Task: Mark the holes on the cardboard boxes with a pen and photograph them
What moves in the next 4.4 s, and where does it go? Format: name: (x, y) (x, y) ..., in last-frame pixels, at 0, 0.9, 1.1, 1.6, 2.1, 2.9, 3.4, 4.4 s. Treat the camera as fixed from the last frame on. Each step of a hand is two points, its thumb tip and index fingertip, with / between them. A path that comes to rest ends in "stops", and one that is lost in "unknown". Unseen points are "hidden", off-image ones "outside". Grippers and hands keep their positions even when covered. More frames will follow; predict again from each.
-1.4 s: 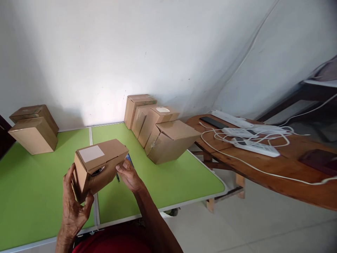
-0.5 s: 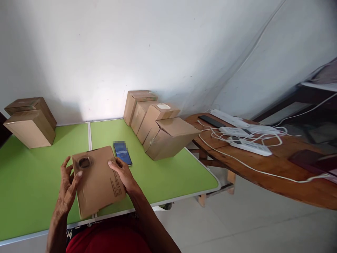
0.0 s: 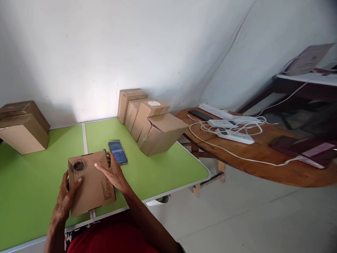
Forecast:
cardboard box with round hole and white label: (92, 182) (76, 185) (73, 182) (84, 179) (95, 175) (98, 174) (96, 174) (79, 170)
black and silver pen: (106, 154) (106, 154) (108, 157) (112, 153) (100, 162) (95, 166) (107, 161) (108, 149)
left hand: (81, 174)/(73, 168) (61, 173)/(58, 178) (59, 174)/(57, 179) (74, 177)/(70, 175) (87, 179)/(80, 164) (90, 180)/(80, 164) (89, 180)/(79, 164) (70, 178)/(65, 172)
right hand: (94, 165)/(102, 152) (76, 164)/(92, 146) (101, 164)/(104, 160) (102, 155)/(105, 160) (95, 159)/(91, 160) (85, 166)/(84, 165) (97, 158)/(100, 163) (105, 157)/(110, 159)

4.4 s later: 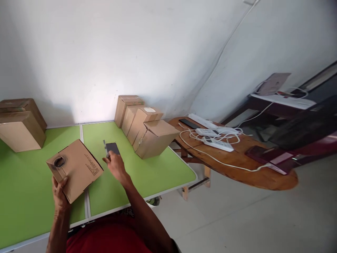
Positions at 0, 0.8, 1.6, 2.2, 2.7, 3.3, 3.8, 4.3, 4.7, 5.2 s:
cardboard box with round hole and white label: (75, 169) (105, 168) (164, 166) (97, 175) (81, 166) (86, 171) (93, 170) (100, 169) (79, 180) (86, 171)
black and silver pen: (106, 150) hidden (105, 160) hidden hidden hidden hidden hidden hidden hidden
smartphone: (113, 149) (113, 149) (113, 149) (113, 149) (113, 149) (117, 157) (86, 183) (80, 173) (91, 169) (118, 152)
left hand: (67, 176)/(62, 170) (92, 168)/(91, 163) (154, 160)/(153, 156) (90, 171)/(83, 162) (76, 167)/(73, 163) (79, 171)/(76, 169) unknown
right hand: (102, 158)/(107, 159) (124, 154)/(111, 167) unknown

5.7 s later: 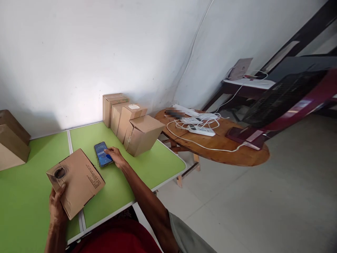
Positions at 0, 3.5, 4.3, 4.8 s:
cardboard box with round hole and white label: (76, 183) (157, 148) stops
taped cardboard box with torn corner: (13, 148) (9, 150) (16, 183) (18, 180)
left hand: (66, 183)/(63, 180) outside (51, 228)/(18, 209) unknown
right hand: (101, 149)/(106, 152) (23, 147)/(39, 143) (37, 178)/(41, 167) (52, 179)/(56, 169)

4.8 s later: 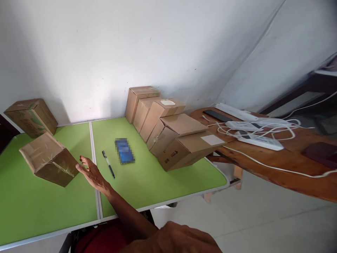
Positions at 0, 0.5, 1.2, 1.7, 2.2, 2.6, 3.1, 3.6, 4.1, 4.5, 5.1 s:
taped cardboard box with torn corner: (50, 160) (50, 160) (49, 163) (59, 176) (81, 169) (85, 166) (74, 164) (71, 177) (96, 189) (103, 188) (105, 191)

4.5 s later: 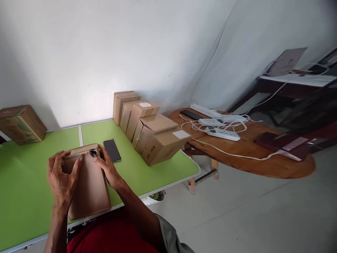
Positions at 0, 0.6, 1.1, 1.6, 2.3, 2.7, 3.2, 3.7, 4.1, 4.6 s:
taped cardboard box with torn corner: (88, 183) (89, 184) (83, 184) (72, 183) stops
black and silver pen: hidden hidden hidden hidden (95, 158) (111, 148) (105, 154) (102, 156) (112, 152) (97, 151)
left hand: (81, 157)/(71, 153) (88, 161)/(78, 156) (82, 167)/(71, 165) (60, 176)/(46, 158) (61, 174)/(50, 159) (61, 172)/(50, 158) (61, 173)/(51, 159) (61, 173)/(51, 159) stops
right hand: (92, 157)/(95, 144) (91, 160)/(94, 143) (83, 166)/(87, 144) (80, 161)/(79, 144) (96, 167)/(97, 166) (104, 148)/(105, 153) (94, 157)/(92, 156) (84, 161)/(86, 161) (95, 155)/(97, 159) (99, 160)/(99, 160)

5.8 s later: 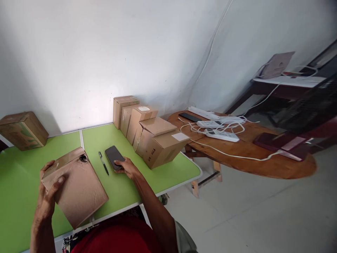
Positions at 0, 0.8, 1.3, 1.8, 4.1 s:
taped cardboard box with torn corner: (75, 187) (68, 190) (73, 186) (73, 186) (205, 172)
smartphone: (116, 159) (103, 174) (111, 163) (120, 158) (126, 157)
left hand: (62, 176)/(53, 163) (62, 175)/(52, 162) (61, 175)/(52, 162) (61, 174)/(52, 161) (187, 156)/(169, 158)
right hand: (110, 161)/(114, 160) (92, 196)/(90, 180) (105, 181)/(100, 170) (113, 157)/(117, 158) (257, 173)/(206, 172)

